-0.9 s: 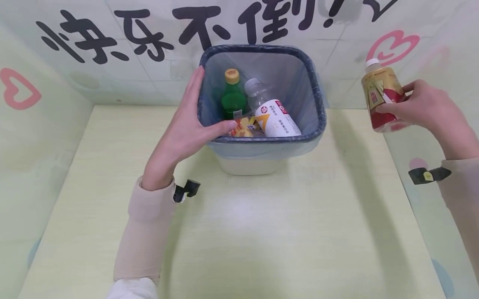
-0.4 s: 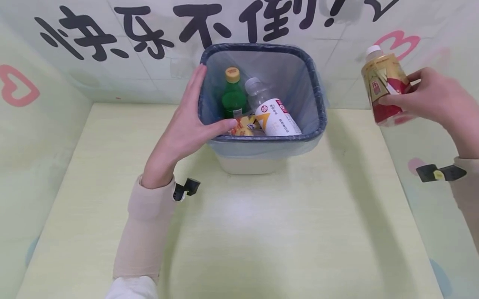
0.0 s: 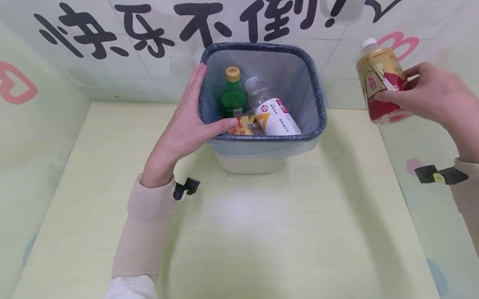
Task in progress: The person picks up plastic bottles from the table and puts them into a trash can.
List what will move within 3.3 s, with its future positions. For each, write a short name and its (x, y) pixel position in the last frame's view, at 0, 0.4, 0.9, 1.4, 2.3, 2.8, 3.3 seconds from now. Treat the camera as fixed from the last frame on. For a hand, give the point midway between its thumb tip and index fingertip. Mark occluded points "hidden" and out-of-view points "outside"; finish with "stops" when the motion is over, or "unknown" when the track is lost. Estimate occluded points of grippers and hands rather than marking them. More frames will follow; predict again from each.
gold and red plastic bottle: (382, 82) (381, 77) (353, 59) (329, 62) (267, 76) (251, 88) (251, 112)
right hand: (386, 88) (383, 83) (357, 64) (334, 65) (270, 79) (253, 92) (261, 81)

